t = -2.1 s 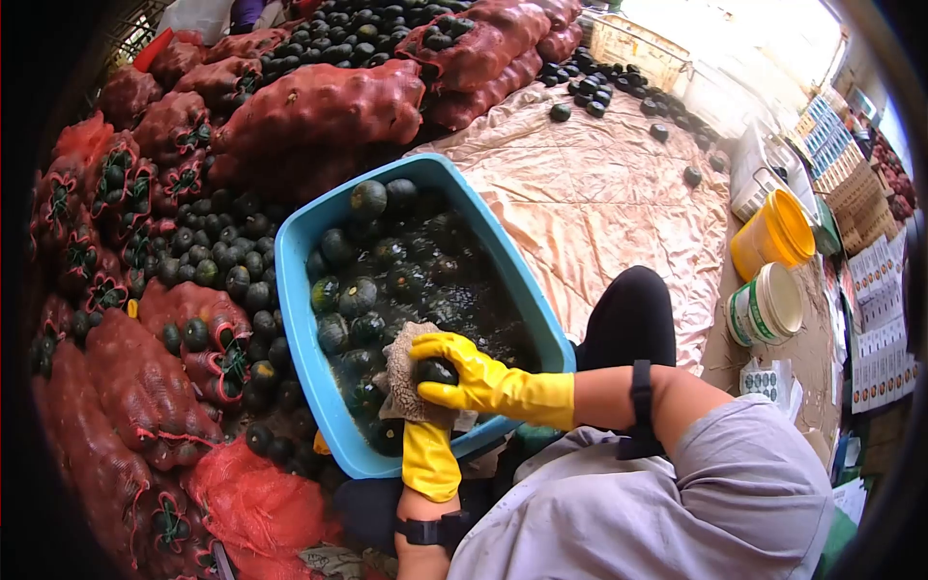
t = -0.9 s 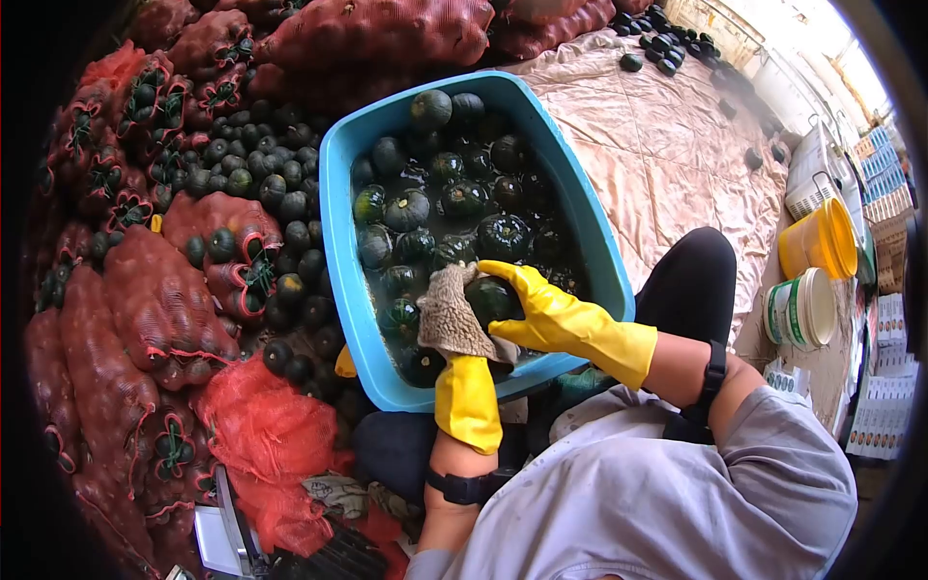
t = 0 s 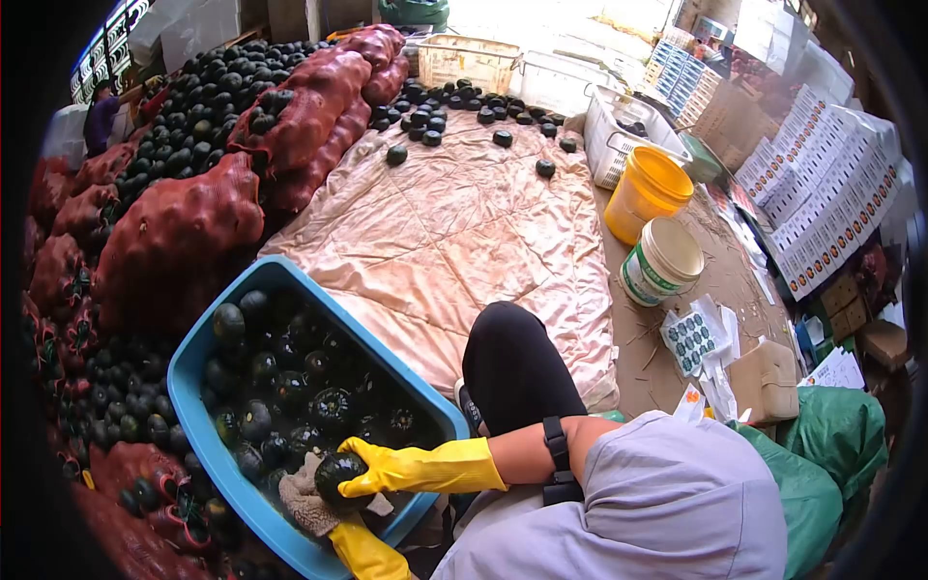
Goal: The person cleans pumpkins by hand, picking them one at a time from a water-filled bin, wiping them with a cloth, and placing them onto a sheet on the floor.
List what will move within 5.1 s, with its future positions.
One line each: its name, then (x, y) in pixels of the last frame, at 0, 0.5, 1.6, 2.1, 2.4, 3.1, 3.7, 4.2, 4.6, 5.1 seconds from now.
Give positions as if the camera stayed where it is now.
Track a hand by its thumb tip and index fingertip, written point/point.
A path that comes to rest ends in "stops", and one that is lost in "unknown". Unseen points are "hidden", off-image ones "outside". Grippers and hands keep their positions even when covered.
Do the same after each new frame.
beige cloth: (307, 497) (324, 481) (341, 474) (356, 461) (345, 463) (305, 508) (315, 511) (323, 514) (325, 509) (319, 515)
dark green pumpkin: (342, 477) (621, 94) hidden hidden hidden hidden hidden hidden hidden hidden
dark green pumpkin: hidden hidden hidden hidden hidden hidden hidden (327, 434) (324, 490) (311, 473)
left hand: (317, 460)/(318, 452) (324, 446)/(338, 453) (381, 447)/(355, 433) (362, 452)/(348, 440) (387, 454)/(374, 446) (315, 470)/(312, 457) (324, 461)/(316, 453) (317, 462)/(291, 452) (295, 476)/(289, 451) (313, 475)/(280, 463)
right hand: (341, 492)/(337, 454) (566, 122)/(553, 122) (367, 493)/(338, 469) (377, 435)/(367, 414) (380, 482)/(360, 454) (379, 436)/(368, 426) (403, 476)/(388, 460) (309, 450)/(317, 427) (318, 497)/(302, 479) (307, 476)/(290, 447)

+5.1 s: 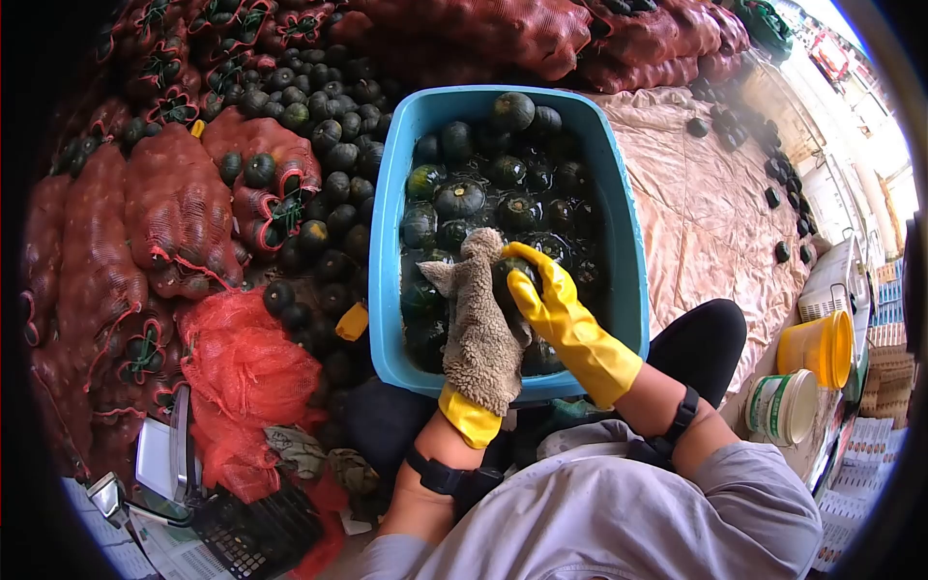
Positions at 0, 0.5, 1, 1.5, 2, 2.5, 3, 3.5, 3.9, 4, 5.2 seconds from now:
beige cloth: (478, 322) (476, 321) (512, 328) (511, 321) (480, 319) (475, 320) (526, 323) (521, 332) (498, 337) (497, 332) (488, 323)
dark green pumpkin: (515, 283) (510, 286) (537, 301) (902, 273) hidden hidden hidden hidden hidden hidden hidden
dark green pumpkin: hidden hidden hidden hidden hidden hidden (551, 278) (527, 301) (526, 287) stops
left hand: (520, 286)/(494, 249) (533, 311)/(509, 258) (555, 311)/(542, 287) (536, 271)/(521, 256) (474, 251)/(488, 253) (473, 256)/(486, 257) (589, 309)/(564, 262) (565, 295)/(549, 251) (557, 318)/(542, 265) (553, 319)/(519, 254) (542, 298)/(510, 250)
right hand: (507, 282)/(513, 245) (497, 302)/(505, 276) (518, 315)/(535, 283) (818, 199)/(812, 189) (527, 315)/(550, 265) (513, 318)/(513, 297) (523, 266)/(528, 259) (513, 305)/(512, 274) (543, 262)/(541, 236) (522, 294)/(534, 248) (525, 279)/(546, 241)

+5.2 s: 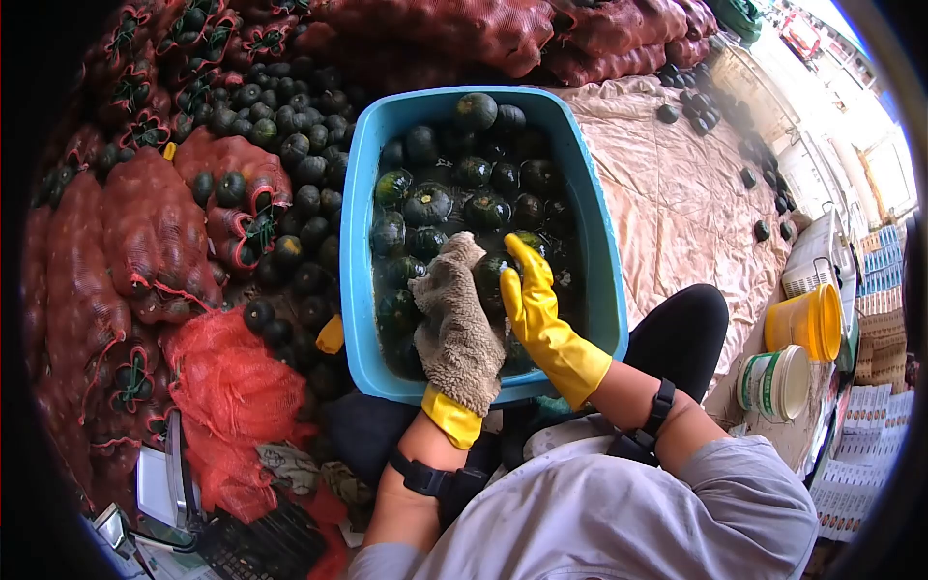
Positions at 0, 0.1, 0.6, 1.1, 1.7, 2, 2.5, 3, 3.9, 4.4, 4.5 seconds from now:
beige cloth: (458, 326) (461, 326) (477, 322) (506, 318) (444, 319) (432, 323) (466, 327) (476, 329) (456, 326) (463, 331) (470, 333)
dark green pumpkin: (496, 281) (499, 287) (560, 293) (884, 255) hidden hidden hidden hidden hidden hidden hidden
dark green pumpkin: hidden hidden hidden hidden hidden (520, 249) (496, 308) (520, 303) (506, 308) (498, 282) (500, 278)
left hand: (511, 297)/(475, 252) (510, 305)/(480, 261) (522, 315)/(494, 274) (552, 328)/(542, 275) (500, 277)/(462, 249) (465, 310)/(446, 266) (533, 301)/(515, 255) (535, 317)/(522, 267) (515, 318)/(487, 258) (520, 307)/(483, 258) (521, 301)/(484, 260)
right hand: (495, 279)/(513, 240) (484, 299)/(512, 258) (597, 260)/(539, 265) (807, 187)/(799, 185) (503, 274)/(516, 229) (512, 270)/(501, 247) (481, 310)/(490, 269) (507, 302)/(511, 276) (500, 321)/(510, 270) (501, 279)/(518, 252) (506, 273)/(528, 240)

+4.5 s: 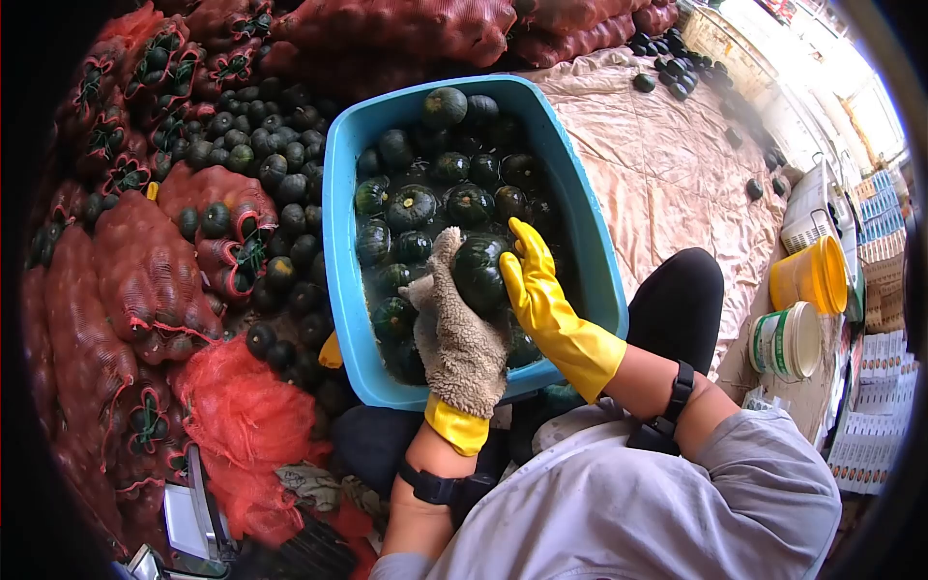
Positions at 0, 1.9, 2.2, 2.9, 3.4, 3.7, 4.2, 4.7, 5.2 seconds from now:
beige cloth: (461, 333) (466, 336) (476, 335) (448, 327) (448, 332) (441, 324) (441, 330) (431, 339) (426, 323)
dark green pumpkin: (486, 273) (501, 277) (503, 261) (516, 284) (493, 276) (495, 280) (486, 278) (603, 140) (662, 68)
left hand: (509, 295)/(466, 257) (487, 274)/(504, 259) (469, 261)/(499, 243) (511, 319)/(472, 258) (508, 299)/(466, 251) (498, 300)/(467, 257) (463, 267)/(455, 249) (414, 270)/(435, 275) (437, 271)/(435, 264)
right hand: (492, 267)/(511, 230) (485, 282)/(497, 245) (491, 267)/(499, 228) (491, 324)/(470, 276) (481, 298)/(476, 269) (489, 312)/(480, 266) (483, 301)/(473, 263) (598, 171)/(582, 161) (492, 361)/(491, 340)

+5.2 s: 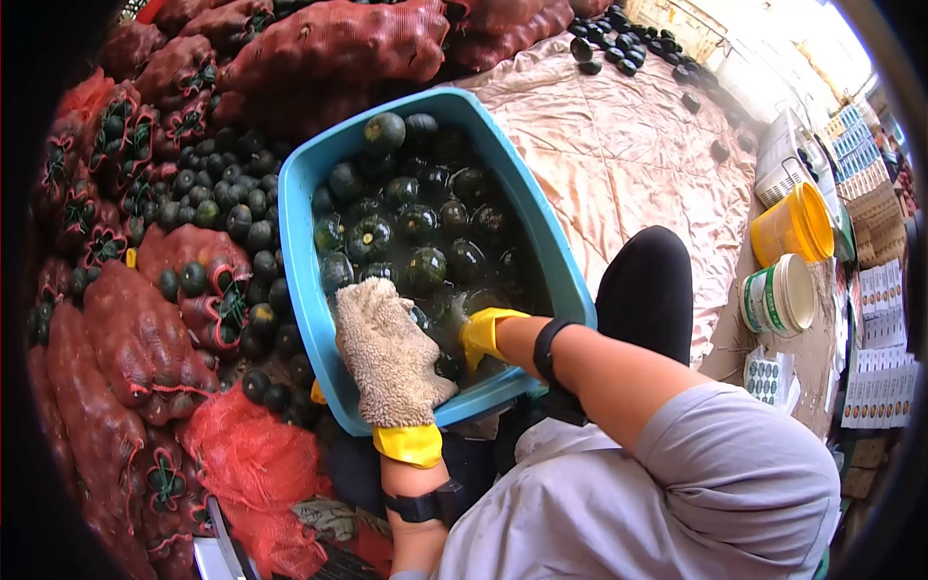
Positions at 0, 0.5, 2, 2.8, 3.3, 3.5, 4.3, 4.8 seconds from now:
beige cloth: (389, 352) (394, 348) (429, 360) (395, 358) (393, 354) (390, 360) stops
dark green pumpkin: hidden hidden (441, 298) (429, 317) (432, 322) (434, 328) (441, 308) (441, 335)
left hand: (390, 301)/(388, 294) (398, 294)/(398, 291) (418, 290)/(443, 268) (438, 315)/(402, 280) (446, 330)/(395, 291) (446, 331)/(392, 293) (432, 333)/(407, 277) (429, 339)/(413, 289)
right hand: (470, 374)/(468, 353) (461, 374)/(458, 344) (432, 312)/(426, 260) (437, 318)/(421, 275) (449, 346)/(421, 276) (449, 348)/(420, 283) (448, 333)/(430, 265) (454, 359)/(422, 299)

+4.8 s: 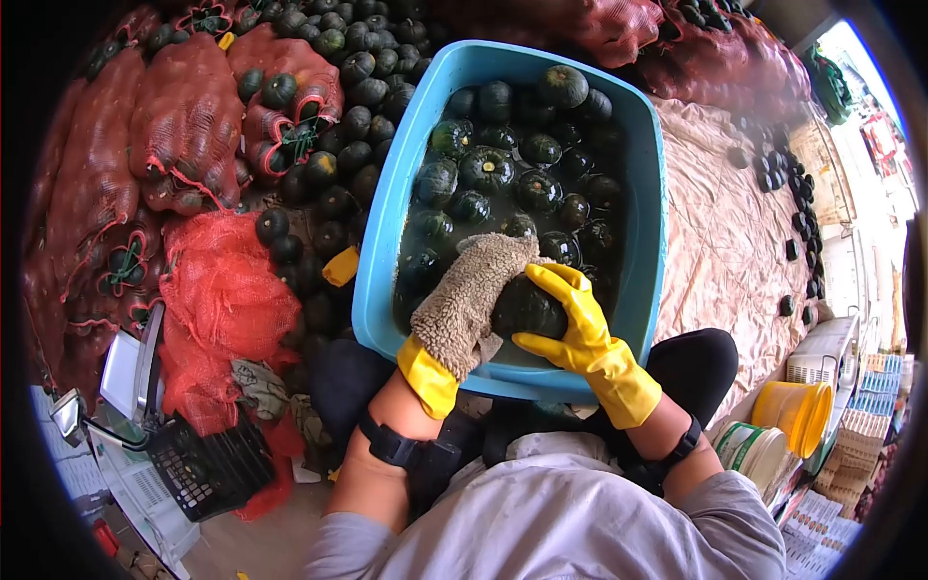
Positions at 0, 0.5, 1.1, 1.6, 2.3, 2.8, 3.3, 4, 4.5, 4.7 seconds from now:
beige cloth: (467, 304) (475, 301) (465, 300) (471, 311) (474, 310) (463, 296) (441, 282) (517, 300) (513, 326) (504, 318)
dark green pumpkin: (529, 309) (544, 287) (540, 284) (537, 276) (535, 293) (550, 300) (797, 214) (877, 315) stops
left hand: (512, 304)/(537, 249) (530, 254)/(540, 230) (542, 285)/(538, 241) (517, 292)/(505, 232) (528, 280)/(525, 235) (466, 221)/(502, 238) (482, 228)/(467, 208) (556, 238)/(586, 232) (600, 322)/(585, 258) (576, 308)/(556, 248)
right hand: (521, 336)/(537, 264) (519, 315)/(545, 240) (542, 290)/(546, 246) (548, 274)/(538, 254) (527, 297)/(546, 247) (602, 264)/(542, 254) (602, 273)/(592, 246) (511, 286)/(541, 234) (533, 273)/(556, 237) (531, 269)/(539, 237)

